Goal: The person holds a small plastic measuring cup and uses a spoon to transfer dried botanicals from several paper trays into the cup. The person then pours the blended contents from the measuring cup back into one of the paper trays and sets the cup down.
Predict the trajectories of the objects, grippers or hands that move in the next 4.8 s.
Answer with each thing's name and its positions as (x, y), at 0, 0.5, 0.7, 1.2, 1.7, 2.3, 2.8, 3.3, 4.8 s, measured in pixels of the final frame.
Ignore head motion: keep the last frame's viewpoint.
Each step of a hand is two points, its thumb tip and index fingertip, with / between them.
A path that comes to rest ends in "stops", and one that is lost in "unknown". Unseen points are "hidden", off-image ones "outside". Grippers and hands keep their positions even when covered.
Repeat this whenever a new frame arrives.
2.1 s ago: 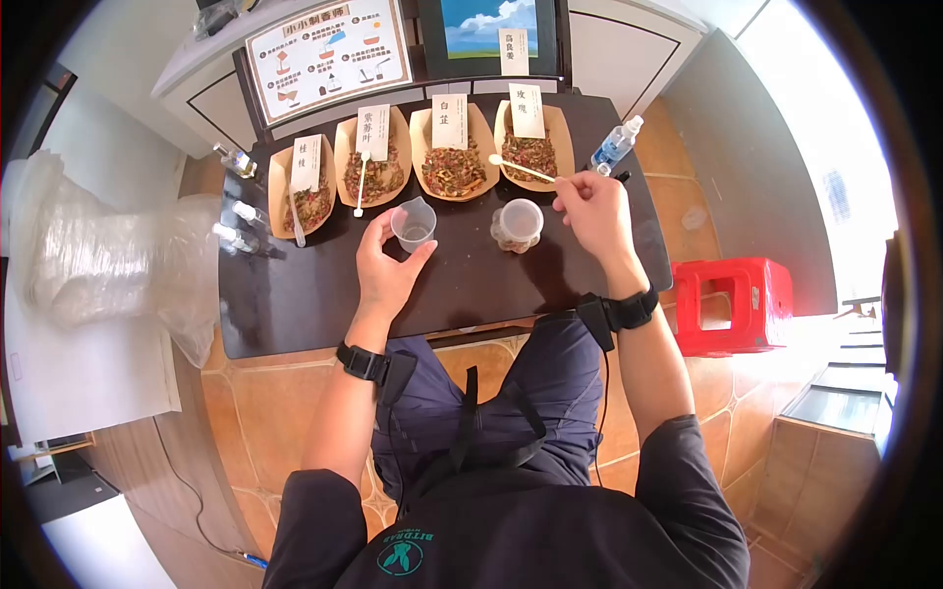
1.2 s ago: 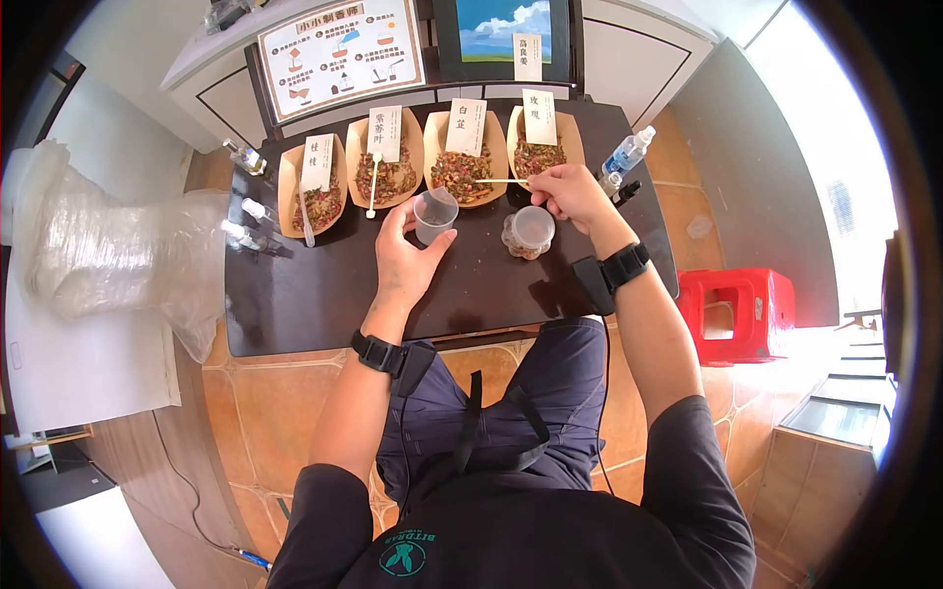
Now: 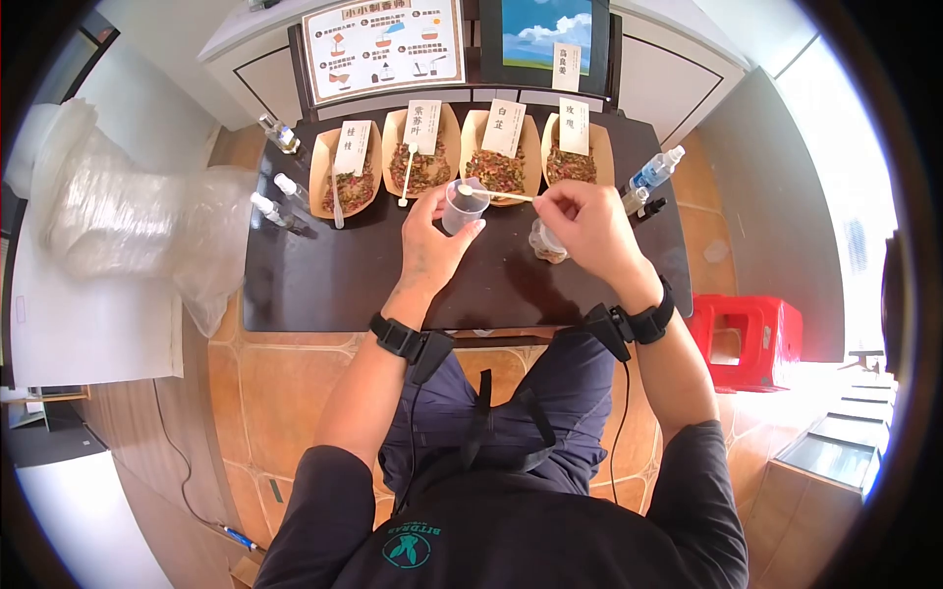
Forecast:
small clear plastic measuring cup: (464, 206) (426, 209) (420, 209) (415, 209) (419, 212) (417, 213) (413, 202) (417, 208) (415, 210)
long thin cream-colored spoon: (498, 194) (459, 156) (443, 152) (442, 173) (445, 177) (451, 174) (457, 167) (462, 156) (455, 167)
left hand: (479, 225)/(455, 186) (438, 227)/(413, 197) (433, 226)/(408, 196) (428, 225)/(403, 195) (433, 231)/(407, 199) (431, 231)/(404, 200) (429, 219)/(401, 192) (432, 224)/(404, 197) (432, 226)/(402, 198)
right hand: (542, 204)/(547, 211) (486, 159)/(497, 165) (466, 155)/(478, 159) (473, 169)/(481, 174) (477, 175)/(481, 189) (482, 174)/(483, 187) (497, 168)/(499, 182) (493, 163)/(501, 168) (492, 167)/(493, 179)

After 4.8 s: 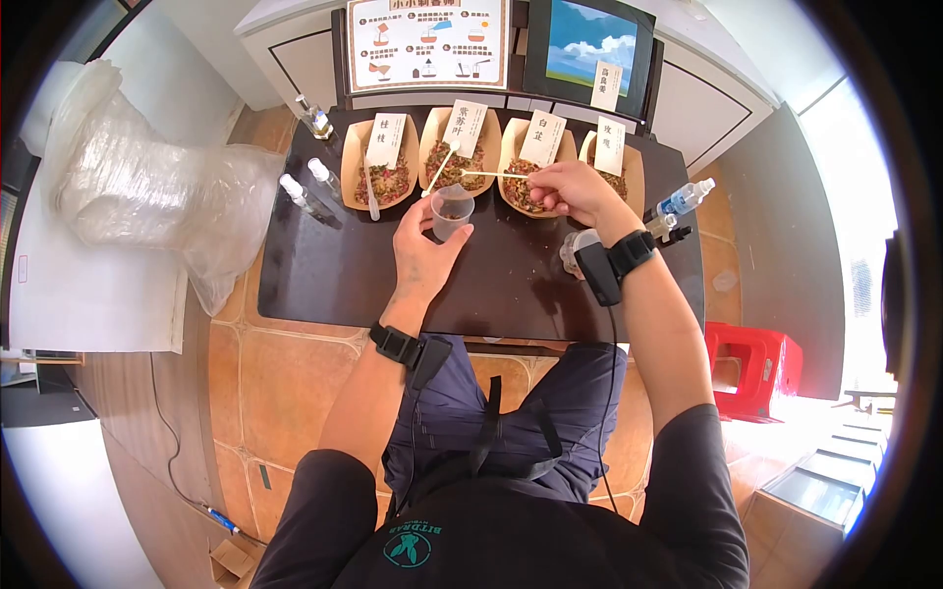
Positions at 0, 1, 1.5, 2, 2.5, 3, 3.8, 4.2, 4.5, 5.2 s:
small clear plastic measuring cup: (451, 212) (418, 217) (390, 222) (394, 223) (397, 219) (407, 213) (405, 221) (403, 223) (404, 222) (412, 215)
long thin cream-colored spoon: (495, 174) (445, 164) (418, 175) (412, 187) (427, 174) (442, 196) (416, 176) (410, 185) (418, 182) (444, 200)
left hand: (466, 230)/(439, 198) (435, 232)/(404, 203) (404, 236)/(376, 211) (410, 237)/(381, 211) (414, 234)/(386, 209) (423, 227)/(392, 201) (419, 237)/(391, 209) (418, 238)/(389, 211) (419, 237)/(389, 210) (429, 229)/(397, 202)
right hand: (532, 177)/(531, 190) (485, 171)/(491, 181) (447, 167)/(454, 170) (443, 181)/(444, 192) (463, 171)/(465, 182) (483, 193)/(488, 203) (441, 169)/(448, 173) (439, 178)/(443, 188) (450, 176)/(453, 187) (485, 198)/(490, 203)

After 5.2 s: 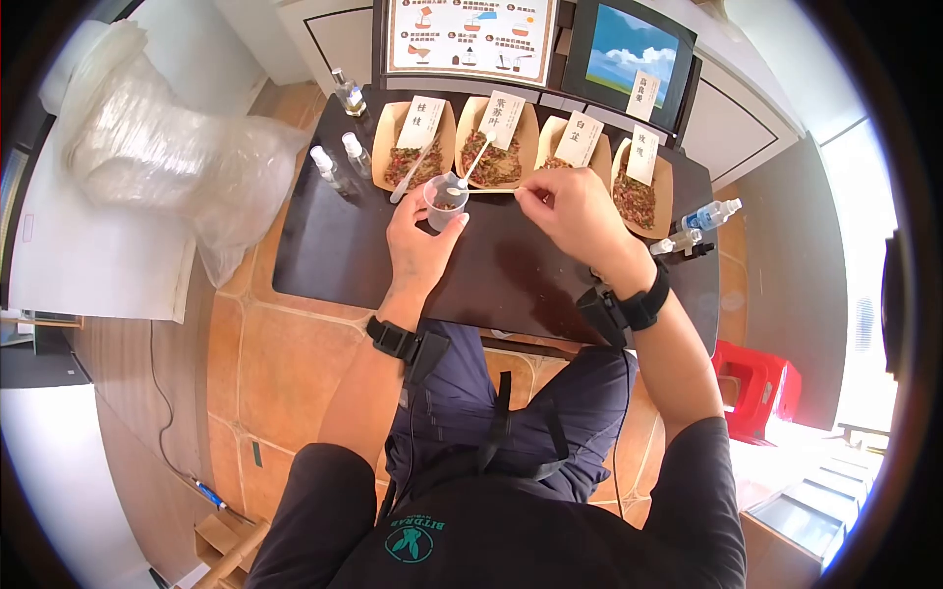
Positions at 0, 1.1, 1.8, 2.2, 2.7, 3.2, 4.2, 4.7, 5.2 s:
small clear plastic measuring cup: (445, 202) (541, 212) stops
long thin cream-colored spoon: (485, 190) (609, 199) (602, 199) (608, 191) (594, 214) (598, 184) (592, 188) (596, 197) (616, 195)
left hand: (461, 218)/(431, 186) (551, 236)/(531, 194) stops
right hand: (528, 193)/(530, 198) (638, 210)/(636, 222) (634, 211)/(630, 219) (641, 206)/(638, 218) (633, 233)/(631, 234) (626, 198)/(626, 207) (625, 202)/(622, 212) (637, 213)/(632, 223) (645, 210)/(645, 216)

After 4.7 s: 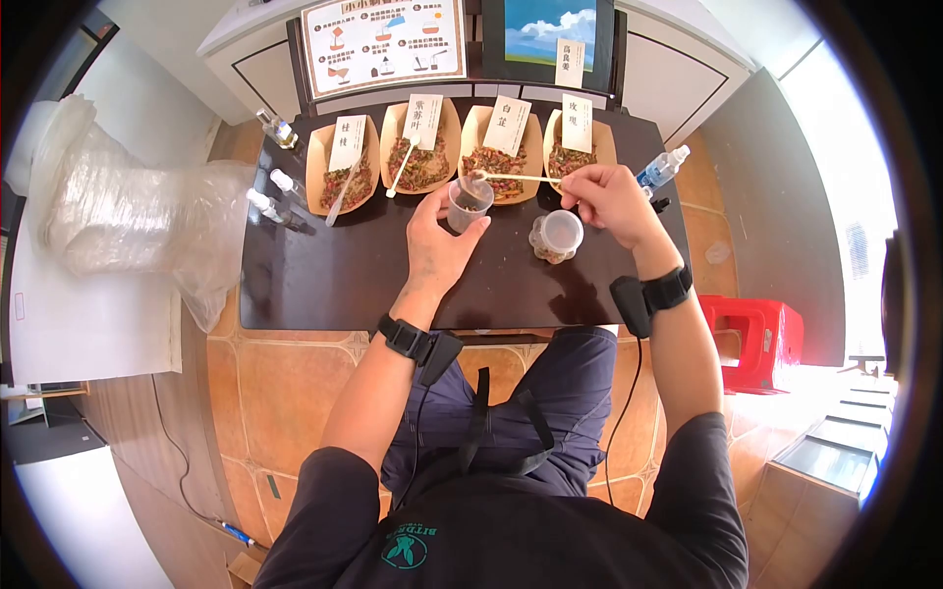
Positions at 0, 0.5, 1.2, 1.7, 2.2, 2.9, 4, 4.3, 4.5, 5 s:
small clear plastic measuring cup: (469, 203) (470, 204) (472, 204) (468, 205) (473, 203) (490, 199) (493, 182) (516, 164) (532, 158) (531, 173)
long thin cream-colored spoon: (520, 177) (543, 170) (529, 182) (532, 175) (520, 195) (610, 178) (594, 189) (603, 177) (614, 167) (583, 182)
left hand: (480, 222)/(456, 185) (480, 223)/(457, 188) (486, 226)/(460, 189) (482, 225)/(456, 188) (485, 222)/(462, 187) (505, 224)/(478, 183) (506, 205)/(482, 165) (528, 187)/(508, 146) (542, 182)/(522, 139) (542, 196)/(520, 152)
right hand: (566, 183)/(565, 194) (576, 178)/(579, 184) (562, 186)/(560, 197) (571, 185)/(571, 195) (566, 210)/(569, 210) (632, 195)/(629, 202) (619, 208)/(615, 220) (632, 201)/(629, 215) (647, 194)/(641, 207) (617, 212)/(617, 209)

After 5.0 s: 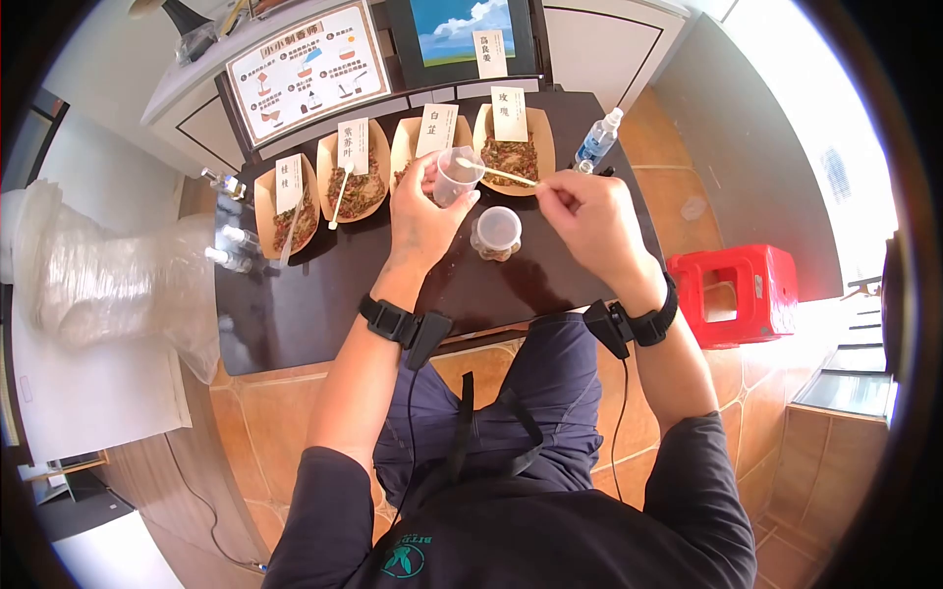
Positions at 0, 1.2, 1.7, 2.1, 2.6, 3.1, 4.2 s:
small clear plastic measuring cup: (457, 175) (426, 200) (429, 188) (456, 163) (463, 166) (434, 180) (434, 185)
long thin cream-colored spoon: (501, 174) (529, 179) (532, 175) (543, 154) (508, 168) (512, 170) (523, 173)
left hand: (472, 196)/(442, 158) (444, 220)/(413, 187) (446, 207)/(417, 173) (471, 184)/(443, 148) (481, 187)/(454, 150) (449, 199)/(423, 164) (450, 205)/(423, 169)
right hand: (542, 195)/(544, 191) (557, 190)/(553, 202) (564, 188)/(562, 203) (583, 173)/(582, 190) (554, 185)/(557, 188) (544, 180)/(546, 191) (555, 183)/(551, 195)

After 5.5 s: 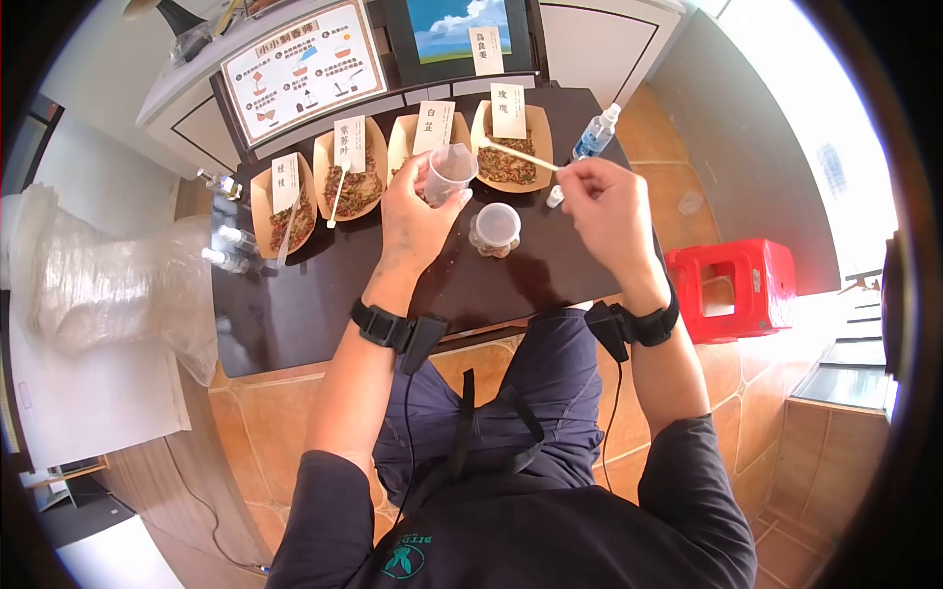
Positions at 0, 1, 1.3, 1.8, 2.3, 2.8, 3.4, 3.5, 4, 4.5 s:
small clear plastic measuring cup: (449, 174) (432, 182) (433, 180) (447, 172) (454, 177) (428, 191) (413, 196) (410, 196) (412, 193) (439, 174)
long thin cream-colored spoon: (522, 155) (526, 175) (528, 173) (540, 156) (494, 178) (518, 157) (517, 170) (517, 170) (520, 164) (511, 152)
left hand: (465, 195)/(435, 156) (448, 201)/(420, 164) (447, 200)/(420, 164) (463, 194)/(435, 155) (468, 199)/(437, 159) (444, 212)/(415, 175) (433, 215)/(404, 181) (430, 215)/(401, 182) (431, 213)/(400, 180) (454, 194)/(424, 158)
right hand: (560, 179)/(560, 182) (556, 187)/(551, 198) (560, 187)/(558, 199) (581, 176)/(579, 191) (543, 197)/(547, 199) (556, 177)/(555, 191) (544, 183)/(541, 194) (546, 183)/(542, 195) (553, 180)/(551, 194) (563, 170)/(559, 184)

